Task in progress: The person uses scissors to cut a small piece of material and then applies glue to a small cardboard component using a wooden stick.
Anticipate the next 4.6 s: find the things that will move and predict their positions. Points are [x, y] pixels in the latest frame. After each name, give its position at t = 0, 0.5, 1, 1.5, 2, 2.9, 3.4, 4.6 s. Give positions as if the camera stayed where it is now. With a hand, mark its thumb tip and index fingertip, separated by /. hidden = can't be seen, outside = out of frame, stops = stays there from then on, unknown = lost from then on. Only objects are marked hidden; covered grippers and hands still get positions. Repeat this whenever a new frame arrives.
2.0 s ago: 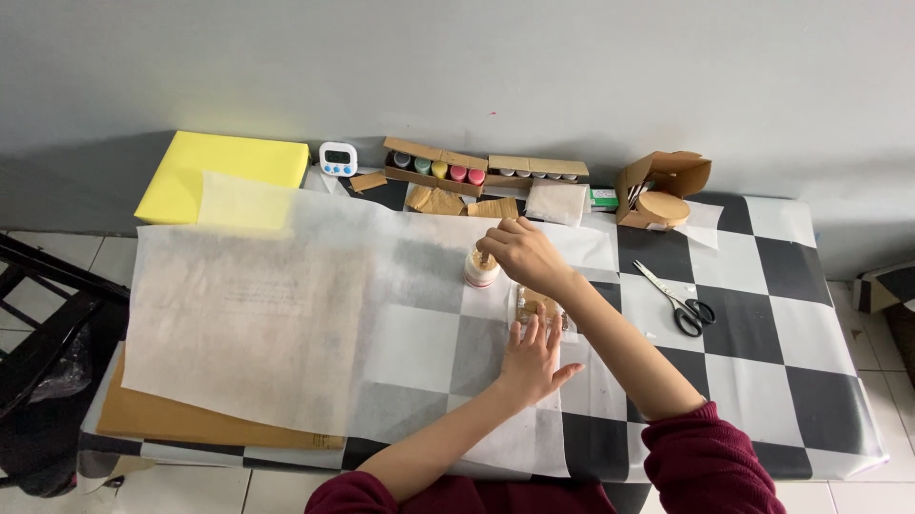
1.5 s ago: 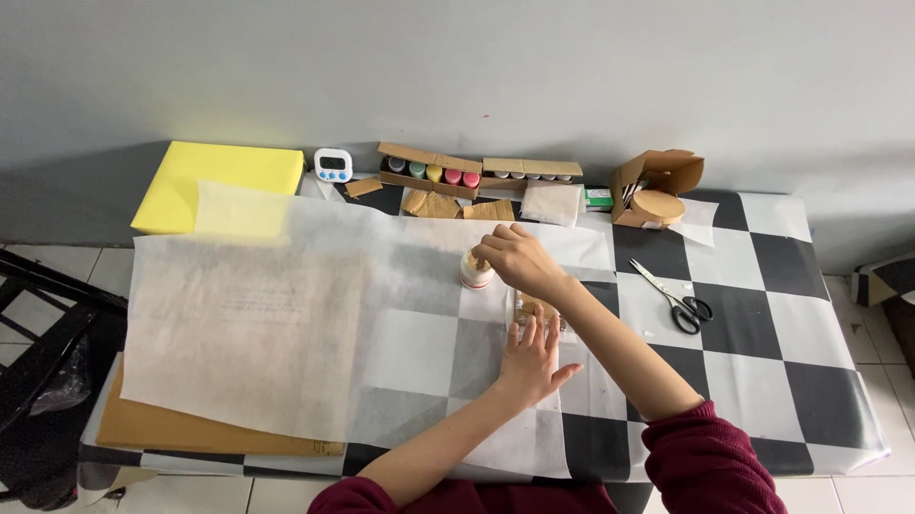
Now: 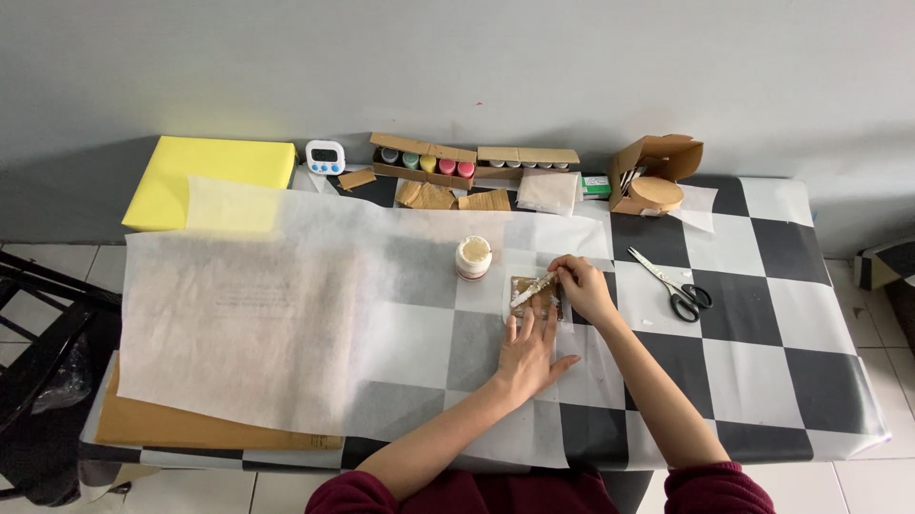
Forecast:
wooden glue stick: [535, 288] [542, 267] [543, 264] [545, 270] [561, 273] [572, 283] [562, 278] [578, 280]
left hand: [580, 359]/[552, 308] [580, 359]/[553, 308] [580, 359]/[553, 308] [581, 360]/[553, 309] [583, 359]/[554, 309] [581, 358]/[553, 308] [582, 359]/[553, 309] [530, 318]/[535, 302]
right hand: [562, 271]/[552, 270] [573, 257]/[561, 257] [572, 254]/[560, 253] [577, 262]/[565, 261] [594, 267]/[585, 263] [608, 284]/[596, 279] [596, 280]/[584, 275] [612, 282]/[602, 278]

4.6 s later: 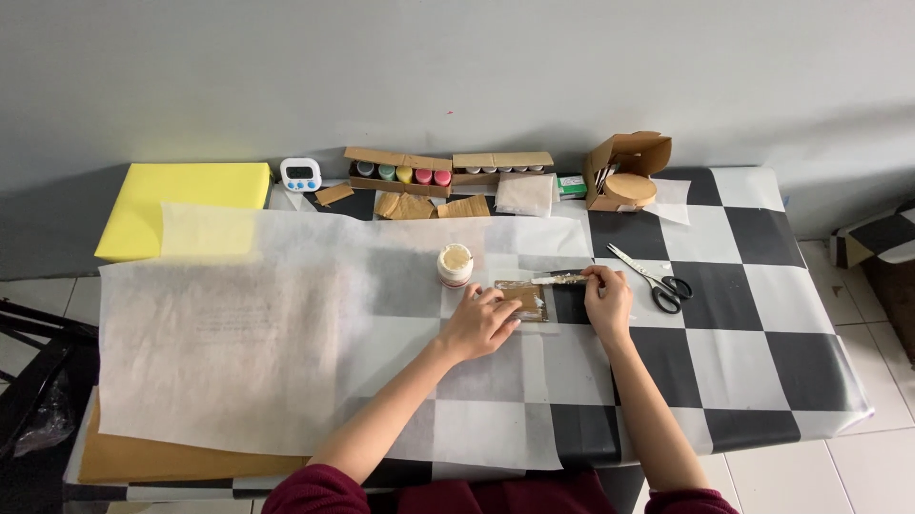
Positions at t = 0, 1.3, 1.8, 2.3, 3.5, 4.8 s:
wooden glue stick: [562, 280] [573, 294] [564, 290] [568, 306] [469, 246] [457, 249]
right hand: [595, 280]/[585, 276] [605, 301]/[594, 300] [597, 295]/[586, 295] [599, 318]/[591, 318] [479, 241]/[478, 238] [465, 241]/[462, 243]

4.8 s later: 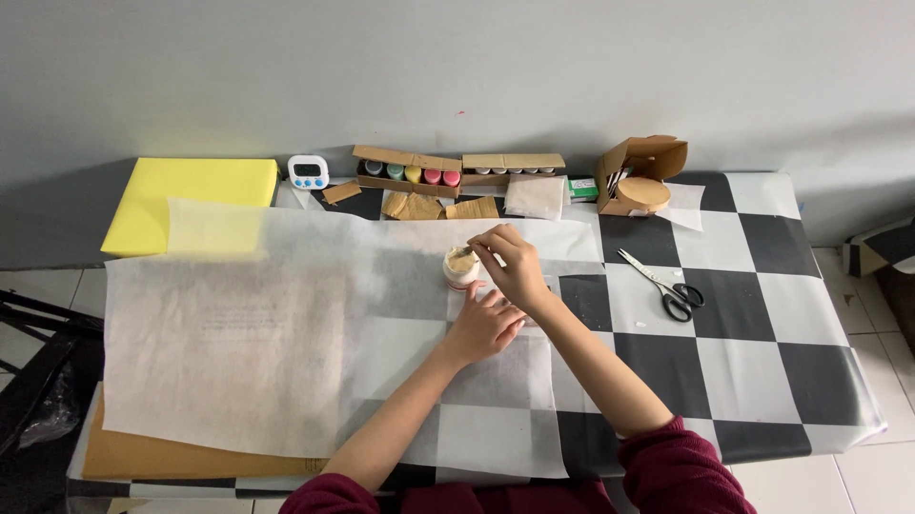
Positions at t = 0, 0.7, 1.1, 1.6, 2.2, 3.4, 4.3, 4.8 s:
wooden glue stick: [466, 253] [513, 250] [586, 294] [574, 303] [570, 297] [572, 308] [572, 318] [572, 310]
right hand: [474, 245]/[472, 246] [549, 245]/[542, 244] [611, 304]/[610, 302] [601, 314]/[597, 306] [599, 310]/[592, 301] [600, 322]/[592, 311] [604, 333]/[595, 325] [605, 324]/[595, 317]

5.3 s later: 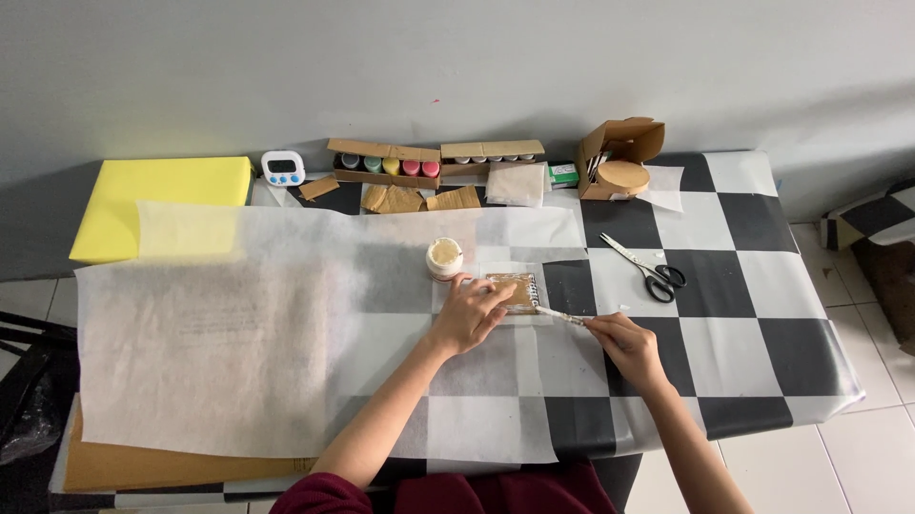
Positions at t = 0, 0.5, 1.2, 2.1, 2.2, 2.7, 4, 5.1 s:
wooden glue stick: [563, 316] [531, 304] [571, 309] [574, 289] [562, 255] [448, 246] stops
left hand: [505, 310]/[519, 289] [501, 312]/[508, 266] [504, 313]/[511, 270] [503, 311]/[511, 272] [505, 312]/[513, 273] [506, 312]/[514, 279] [499, 303]/[511, 282] [507, 311]/[511, 273]
right hand: [592, 331]/[584, 322] [551, 310]/[541, 304] [605, 313]/[596, 309] [609, 295]/[597, 288] [595, 273]/[583, 258] [461, 235]/[459, 238] [441, 282]/[419, 224] [541, 320]/[549, 296]

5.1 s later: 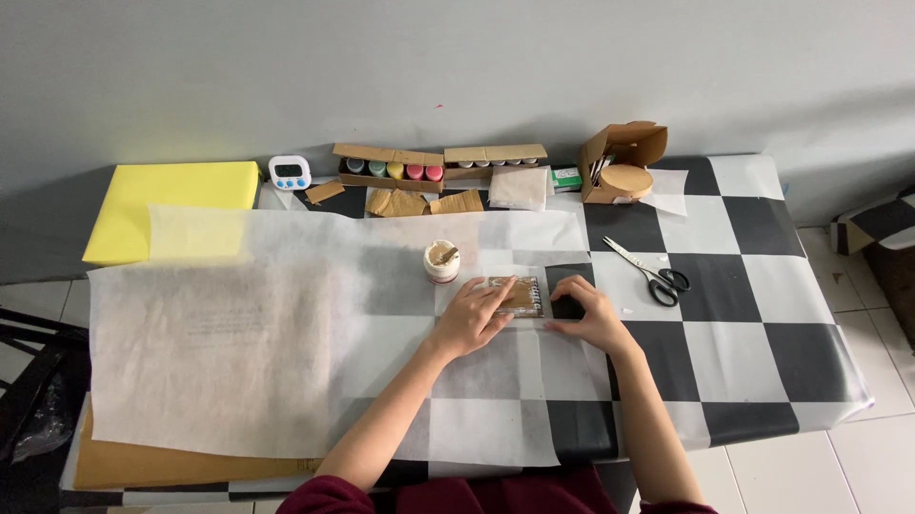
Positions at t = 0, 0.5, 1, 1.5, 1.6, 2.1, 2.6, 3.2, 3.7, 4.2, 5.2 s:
left hand: [511, 315]/[515, 278] [514, 321]/[520, 281] [518, 326]/[525, 292] [519, 328]/[518, 299] [518, 329]/[518, 300] [518, 329]/[519, 299] [520, 329]/[520, 298] [512, 292]/[534, 277] [514, 288]/[537, 280] stops
right hand: [545, 325]/[554, 300] [547, 326]/[549, 324] [547, 327]/[549, 320] [557, 305]/[562, 283] [556, 304]/[562, 282] [547, 300]/[550, 284] [545, 301]/[542, 288] [545, 301]/[538, 288] [550, 304]/[537, 289] [549, 302]/[542, 290] [543, 325]/[541, 324]

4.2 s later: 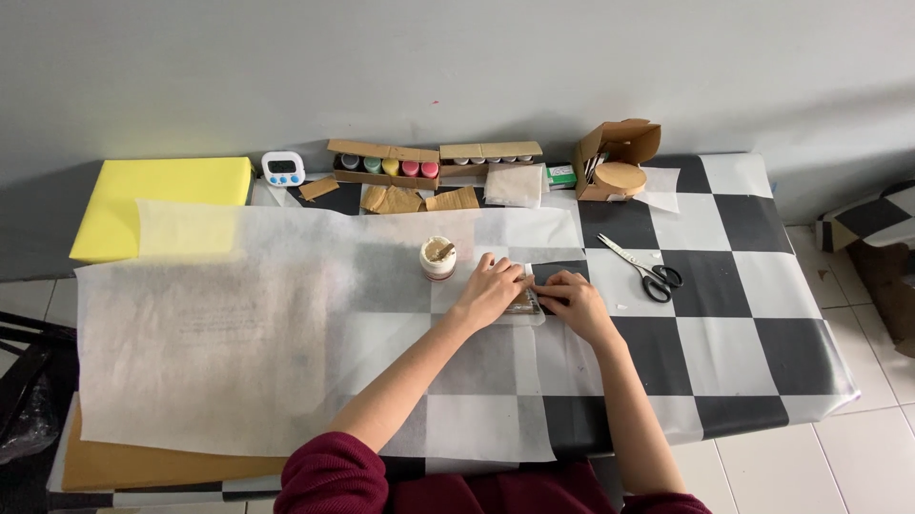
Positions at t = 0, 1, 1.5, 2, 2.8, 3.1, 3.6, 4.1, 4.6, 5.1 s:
left hand: [512, 285]/[530, 281] [516, 286]/[532, 281] [515, 288]/[531, 282] [514, 286]/[530, 281] [514, 288]/[530, 283] [515, 287]/[530, 282] [517, 287]/[530, 281] [517, 285]/[529, 280] [511, 289]/[529, 280] [486, 297]/[504, 274]
right hand: [543, 300]/[536, 289] [538, 323]/[536, 322] [534, 329]/[537, 326] [525, 324]/[532, 303] [524, 343]/[531, 317] [532, 343]/[536, 321] [528, 321]/[532, 294] [530, 343]/[532, 311] [530, 320]/[531, 293] [527, 316]/[531, 291]

